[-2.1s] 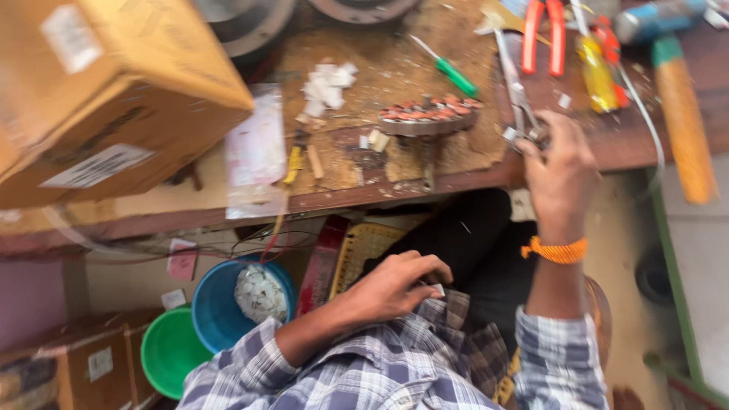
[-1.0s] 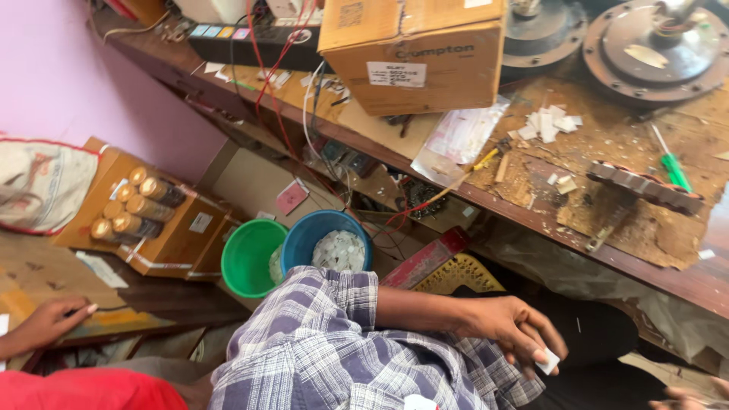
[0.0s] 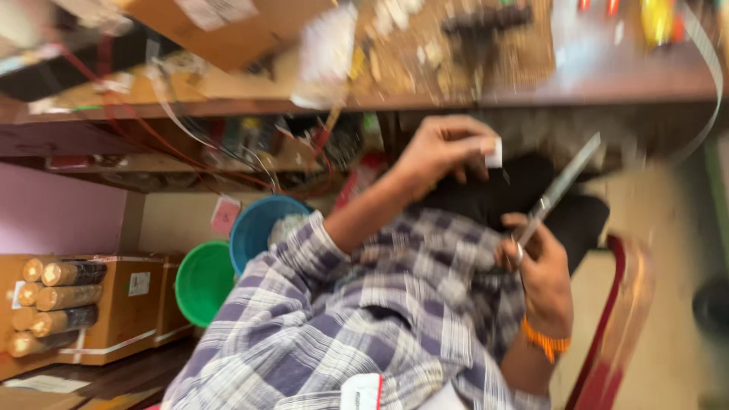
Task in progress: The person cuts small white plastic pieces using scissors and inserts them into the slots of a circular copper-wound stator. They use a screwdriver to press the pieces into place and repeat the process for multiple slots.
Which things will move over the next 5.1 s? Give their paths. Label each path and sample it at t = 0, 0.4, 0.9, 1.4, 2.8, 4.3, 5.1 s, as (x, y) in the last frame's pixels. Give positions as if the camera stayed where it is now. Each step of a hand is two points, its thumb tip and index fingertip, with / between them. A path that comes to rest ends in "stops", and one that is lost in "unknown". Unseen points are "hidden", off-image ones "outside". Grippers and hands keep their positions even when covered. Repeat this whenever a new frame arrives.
steel scissors: (552, 196) (491, 220) (470, 216) (459, 207) (530, 218) (486, 191) (431, 211)
small white plastic piece: (493, 153) (490, 170) (472, 175) (451, 169) hidden (425, 169) (424, 169)
left hand: (488, 146)/(496, 141) (492, 162)/(492, 161) (473, 166)/(472, 168) (452, 160)/(451, 163) (453, 231)/(451, 226) (420, 165)/(425, 161) (422, 162)/(422, 165)
right hand: (502, 245)/(505, 223) (463, 278)/(454, 237) (447, 277)/(439, 241) (438, 268)/(433, 241) (450, 231)/(464, 216) (456, 232)/(457, 208) (415, 275)/(407, 238)

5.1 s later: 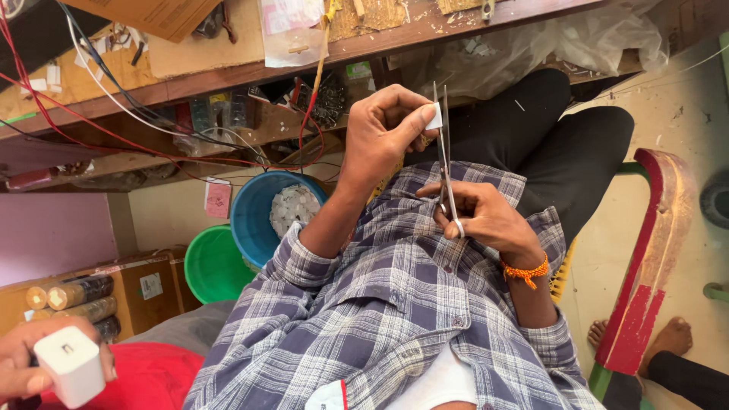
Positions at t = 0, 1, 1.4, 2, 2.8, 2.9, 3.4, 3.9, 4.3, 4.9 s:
steel scissors: (444, 162) (450, 157) (498, 122) (442, 150) (442, 156) (443, 155) (608, 84) outside stops
small white plastic piece: (433, 116) (433, 114) (418, 79) (432, 101) (429, 107) (426, 107) (440, 114) (458, 147) (450, 137) hidden
left hand: (430, 109)/(429, 112) (429, 104)/(431, 110) (408, 87)/(411, 87) (419, 100)/(426, 89) (420, 103)/(424, 99) (420, 100)/(424, 96) (431, 114)/(433, 105) (447, 149)/(448, 145) (441, 138)/(438, 135) (455, 153)/(458, 148)
right hand: (438, 236)/(421, 196) (446, 224)/(433, 197) (459, 197)/(455, 173) (428, 221)/(421, 182) (434, 222)/(429, 203) (436, 220)/(430, 205) (546, 148)/(549, 114) outside (459, 136)/(458, 117) (463, 159)/(469, 152)

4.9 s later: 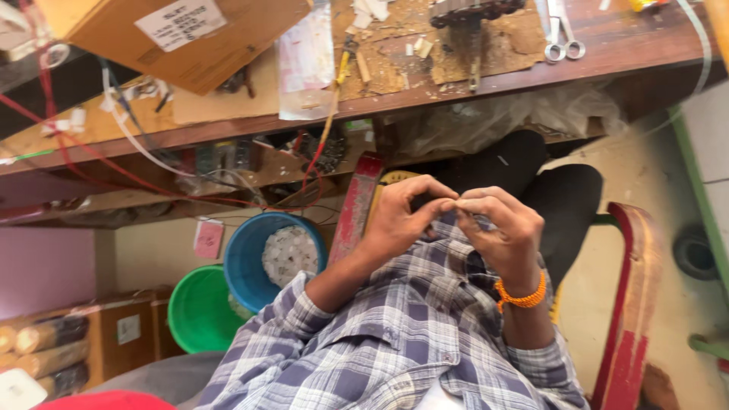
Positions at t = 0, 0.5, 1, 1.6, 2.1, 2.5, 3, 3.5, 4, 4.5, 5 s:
small white plastic piece: hidden hidden (462, 198) (464, 196) (473, 179) (480, 164) (490, 145) (486, 129) (483, 114) (525, 116) (570, 118)
left hand: (449, 203)/(451, 198) (446, 201)/(444, 197) (459, 204)/(459, 185) (456, 199)/(457, 190) (442, 200)/(441, 191) (445, 204)/(445, 202) (483, 148)/(481, 145) (498, 90)/(500, 80) (477, 124)/(482, 101) (500, 139)/(500, 124) (493, 76)/(505, 1)
right hand: (456, 209)/(462, 202) (456, 199)/(458, 190) (471, 190)/(474, 188) (466, 193)/(475, 178) (448, 197)/(453, 193) (452, 209)/(453, 207) (496, 145)/(500, 139) (511, 90)/(513, 85) (490, 117)/(488, 120) (514, 138)/(503, 142) (580, 122)/(579, 115)

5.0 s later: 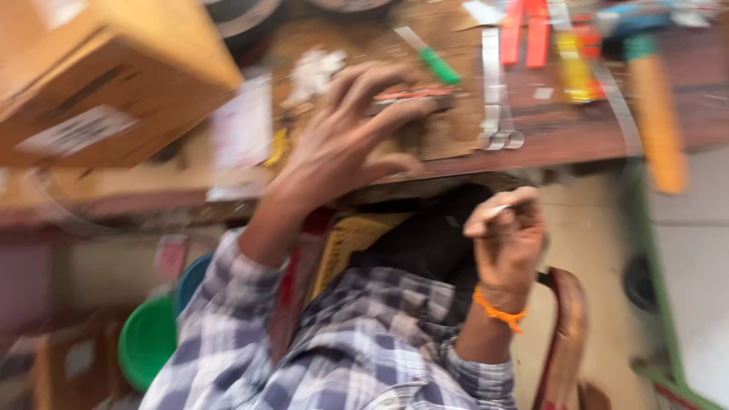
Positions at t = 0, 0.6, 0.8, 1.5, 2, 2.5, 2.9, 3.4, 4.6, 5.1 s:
small white plastic piece: (497, 211) (503, 268) (544, 304) (529, 272) (607, 355) hidden hidden hidden hidden hidden
left hand: (418, 176)/(423, 114) (431, 290)/(440, 283) (436, 307)/(443, 301) (414, 294)/(422, 284) (467, 301)/(478, 290) (478, 299)/(482, 298) (497, 252)/(538, 217) (486, 258)/(501, 247) (455, 289)/(473, 297) (380, 141)/(386, 126)
right hand: (504, 218)/(506, 207) (510, 273)/(509, 267) (548, 307)/(548, 302) (533, 279)/(537, 277) (603, 366)/(606, 361) unknown

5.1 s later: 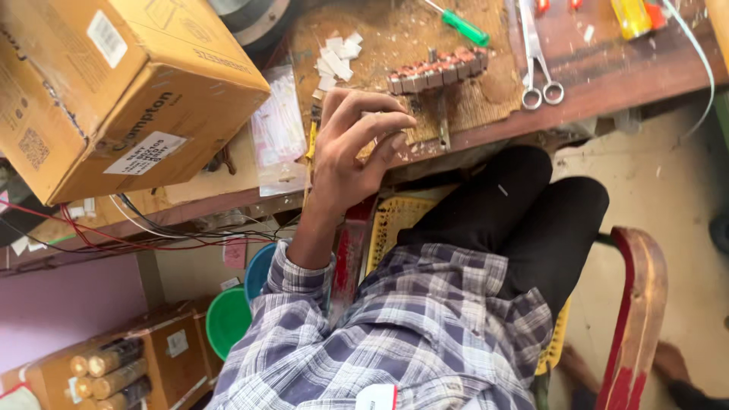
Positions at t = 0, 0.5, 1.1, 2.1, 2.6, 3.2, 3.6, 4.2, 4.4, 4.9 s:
small white plastic piece: hidden hidden (474, 94) (472, 86) (461, 81) (464, 99) (468, 99) (565, 75) (522, 79) hidden
circular copper-wound stator: (437, 72) (444, 73) (439, 91) (446, 87) (435, 87) (450, 93) (460, 91) (461, 112) (448, 90) (441, 83)
left hand: (411, 134)/(416, 118) (444, 96)/(434, 23) (448, 113)/(421, 15) (460, 102)/(462, 62) (455, 85)/(456, 36) (460, 105)/(460, 75) (467, 107)/(461, 75) (471, 129)/(474, 92) (462, 103)/(462, 70) (451, 104)/(451, 56)

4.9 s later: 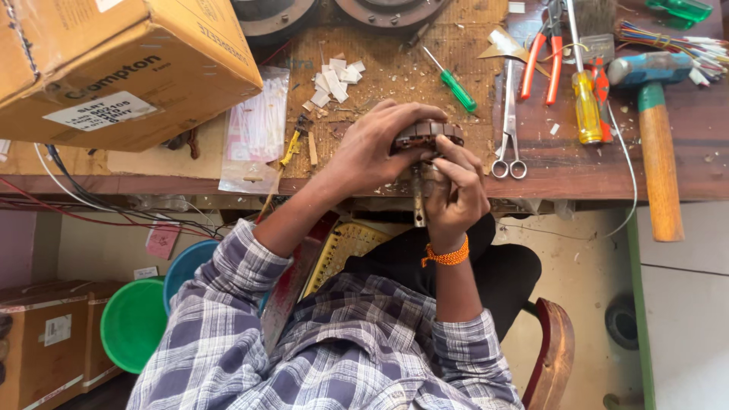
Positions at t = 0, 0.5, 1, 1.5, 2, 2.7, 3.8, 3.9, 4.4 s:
small white plastic piece: hidden hidden hidden hidden (478, 171) (502, 177) (398, 70) (398, 67) (436, 75)
circular copper-wound stator: (428, 137) (425, 141) (427, 139) (412, 138) (435, 147) (440, 146) (405, 152) (403, 152) (428, 161)
left hand: (432, 157)/(442, 116) (424, 159)/(442, 119) (428, 154)/(448, 124) (415, 152)/(428, 124) (436, 159)/(437, 134) (444, 157)/(443, 130) (413, 166)/(415, 126) (414, 165)/(416, 127) (444, 175)/(447, 144)
right hand: (439, 164)/(444, 162) (444, 161)/(453, 158) (439, 166)/(449, 164) (426, 161)/(436, 160) (486, 175)/(483, 165) (511, 179)/(511, 177) (406, 57)/(399, 62) (405, 54)/(403, 50) (442, 70)/(440, 53)

